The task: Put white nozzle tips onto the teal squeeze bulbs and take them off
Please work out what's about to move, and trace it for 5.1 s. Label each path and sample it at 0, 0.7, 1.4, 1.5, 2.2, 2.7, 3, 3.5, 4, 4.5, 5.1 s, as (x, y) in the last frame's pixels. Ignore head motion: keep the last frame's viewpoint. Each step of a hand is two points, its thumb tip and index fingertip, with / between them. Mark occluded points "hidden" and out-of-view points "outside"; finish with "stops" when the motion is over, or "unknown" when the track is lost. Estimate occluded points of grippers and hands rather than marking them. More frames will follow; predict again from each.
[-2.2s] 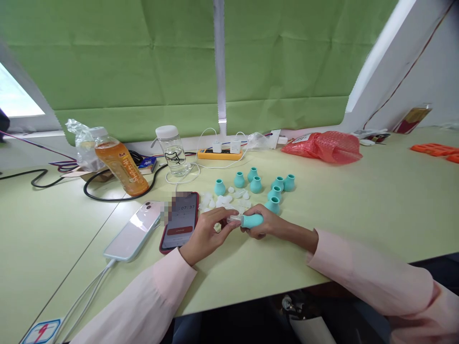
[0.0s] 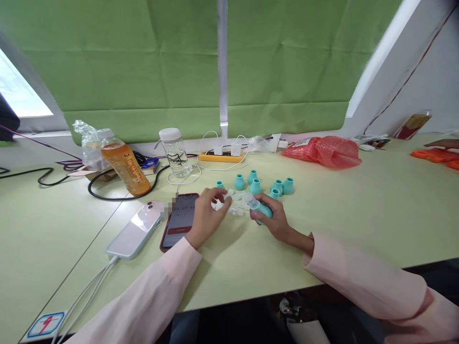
teal squeeze bulb: (263, 210) (254, 217) (253, 228) (255, 229) (257, 228) (286, 161) (278, 180) stops
clear plastic connector: (252, 202) (242, 209) (239, 210) (240, 211) (243, 211) (283, 150) (280, 170) stops
white nozzle tip: (228, 198) (233, 199) (232, 203) (234, 203) (236, 203) (282, 144) (282, 164) stops
clear plastic connector: hidden hidden hidden hidden hidden hidden hidden (240, 211) (244, 218) (240, 252) (236, 222)
left hand: (231, 199)/(230, 197) (232, 200)/(234, 194) (231, 202)/(234, 200) (231, 202)/(236, 201) (234, 203)/(240, 199) (235, 223)/(242, 214) (226, 213)/(227, 211) (215, 209)/(220, 205) (224, 220)/(222, 218) (223, 219)/(222, 225) (227, 212)/(227, 209)
right hand: (251, 211)/(251, 207) (243, 218)/(240, 215) (242, 212)/(240, 222) (242, 212)/(240, 223) (243, 215)/(241, 221) (280, 157)/(283, 153) (279, 174)/(280, 171) (250, 199)/(245, 191) (242, 219)/(236, 216) (249, 264)/(232, 252) (238, 212)/(241, 215)

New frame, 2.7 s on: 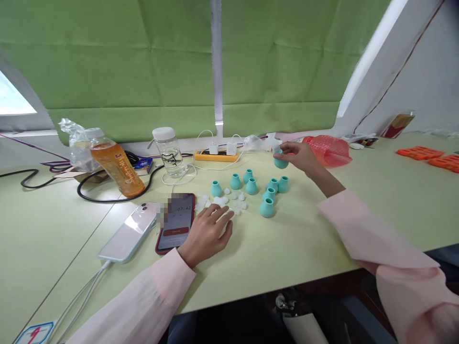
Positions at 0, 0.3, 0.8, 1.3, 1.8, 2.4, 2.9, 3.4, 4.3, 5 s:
teal squeeze bulb: (280, 160) (273, 178) stops
clear plastic connector: (278, 149) (275, 169) stops
white nozzle tip: (276, 143) (277, 163) stops
clear plastic connector: hidden hidden (235, 210) (240, 217) (237, 251) (232, 221) (234, 225) (237, 223) (228, 222) (228, 219)
left hand: (231, 223)/(238, 213) (222, 213)/(222, 211) (210, 209)/(216, 205) (220, 219)/(218, 218) (219, 218)/(218, 225) (223, 212)/(223, 209) (232, 220)/(234, 215) (233, 222)/(240, 216) (232, 226)/(233, 212) (235, 222)/(234, 209)
right hand: (275, 155)/(277, 151) (274, 172)/(275, 169) (246, 198)/(240, 191) (238, 218)/(232, 215) (245, 262)/(228, 251) (234, 212)/(237, 214) (233, 215)/(234, 216) (236, 210)/(234, 216) (234, 221)/(232, 220) (262, 213)/(265, 200)

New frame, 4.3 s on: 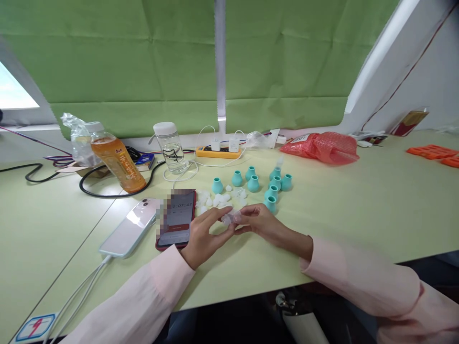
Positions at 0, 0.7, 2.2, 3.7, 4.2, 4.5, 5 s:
teal squeeze bulb: (269, 204) (266, 203) (253, 222) (219, 225) (223, 227) (221, 227) (220, 232)
white nozzle tip: hidden hidden (242, 194) (240, 193) (241, 193) (243, 214) (242, 219)
left hand: (233, 224)/(234, 210) (237, 220)/(236, 207) (239, 223)/(240, 218) (231, 223)/(230, 227) (233, 224)/(234, 213) (238, 227)/(235, 219) (239, 229)/(235, 222)
right hand: (235, 219)/(233, 218) (264, 211)/(267, 198) (250, 224)/(247, 220) (243, 195)/(242, 197) (244, 192)/(243, 194) (248, 212)/(254, 210) (245, 218)/(248, 218)

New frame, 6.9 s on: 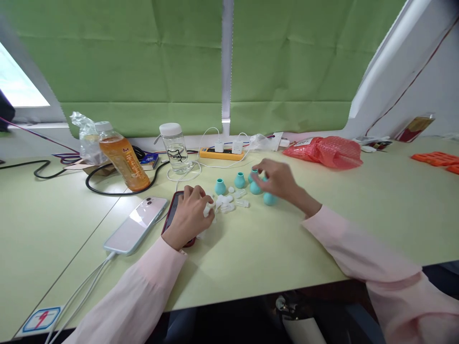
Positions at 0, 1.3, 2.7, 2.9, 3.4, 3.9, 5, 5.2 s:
teal squeeze bulb: (270, 198) (270, 198) (270, 198) (270, 198) (270, 198) (270, 198) (259, 213) (257, 219)
left hand: (211, 209)/(213, 204) (219, 216)/(225, 218) (234, 227)/(238, 214) (238, 230)/(238, 215) (239, 226)/(236, 210) (236, 225)/(237, 215) (238, 221)/(238, 209) (240, 224)/(242, 213)
right hand: (252, 176)/(252, 171) (244, 225)/(232, 224) (238, 223)/(237, 209) (239, 222)/(240, 210) (240, 220)/(246, 208) (247, 220)/(249, 201) (258, 224)/(251, 212) (254, 222)/(251, 218)

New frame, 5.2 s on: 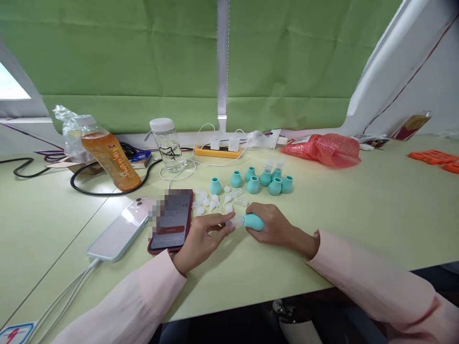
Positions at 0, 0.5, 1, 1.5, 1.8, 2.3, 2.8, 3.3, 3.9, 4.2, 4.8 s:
teal squeeze bulb: (254, 222) (251, 228) (250, 231) (207, 232) (215, 236) (219, 237) (220, 245) (228, 177) (219, 177) stops
clear plastic connector: (236, 222) (237, 228) (232, 223) (205, 207) (225, 217) (234, 230) (234, 234) (238, 163) (220, 167) stops
white nozzle tip: hidden hidden (228, 208) (228, 208) (228, 208) (245, 225) (242, 230) (245, 154) (221, 161) stops
left hand: (235, 227)/(238, 215) (233, 236)/(245, 226) (234, 232)/(236, 214) (210, 208)/(215, 210) (227, 218)/(225, 216) (239, 236)/(239, 224) (236, 241)/(241, 226) (221, 228)/(217, 201) (235, 252)/(243, 254) (239, 255)/(243, 256) (223, 231)/(225, 225)
right hand: (251, 224)/(247, 220) (251, 237)/(250, 236) (241, 250)/(237, 236) (232, 212)/(229, 203) (231, 215)/(228, 210) (246, 237)/(242, 227) (242, 244)/(244, 234) (239, 154)/(246, 166) (217, 156)/(224, 155) (219, 204)/(214, 198) (223, 214)/(221, 214)

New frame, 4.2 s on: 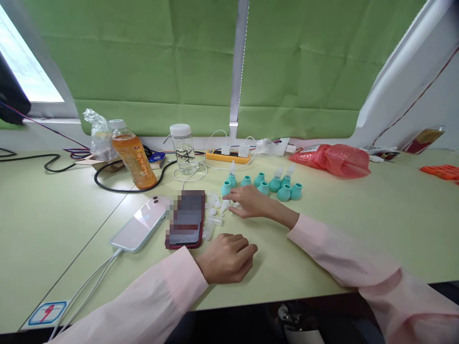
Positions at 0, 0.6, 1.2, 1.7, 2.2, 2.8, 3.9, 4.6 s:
clear plastic connector: hidden hidden hidden hidden (234, 219) (243, 226) stops
left hand: (251, 255)/(255, 256) (235, 231)/(237, 226) (222, 227)/(221, 221) (222, 229)/(223, 219) (238, 222)/(237, 211) (249, 232)/(244, 222) (249, 233)/(246, 225) (249, 234)/(246, 225)
right hand: (231, 206)/(226, 200) (234, 216)/(232, 215) (254, 209)/(250, 208) (252, 216)/(250, 218) (251, 223)/(250, 221) (252, 227)/(250, 222) (252, 232)/(248, 226) (253, 232)/(248, 227)

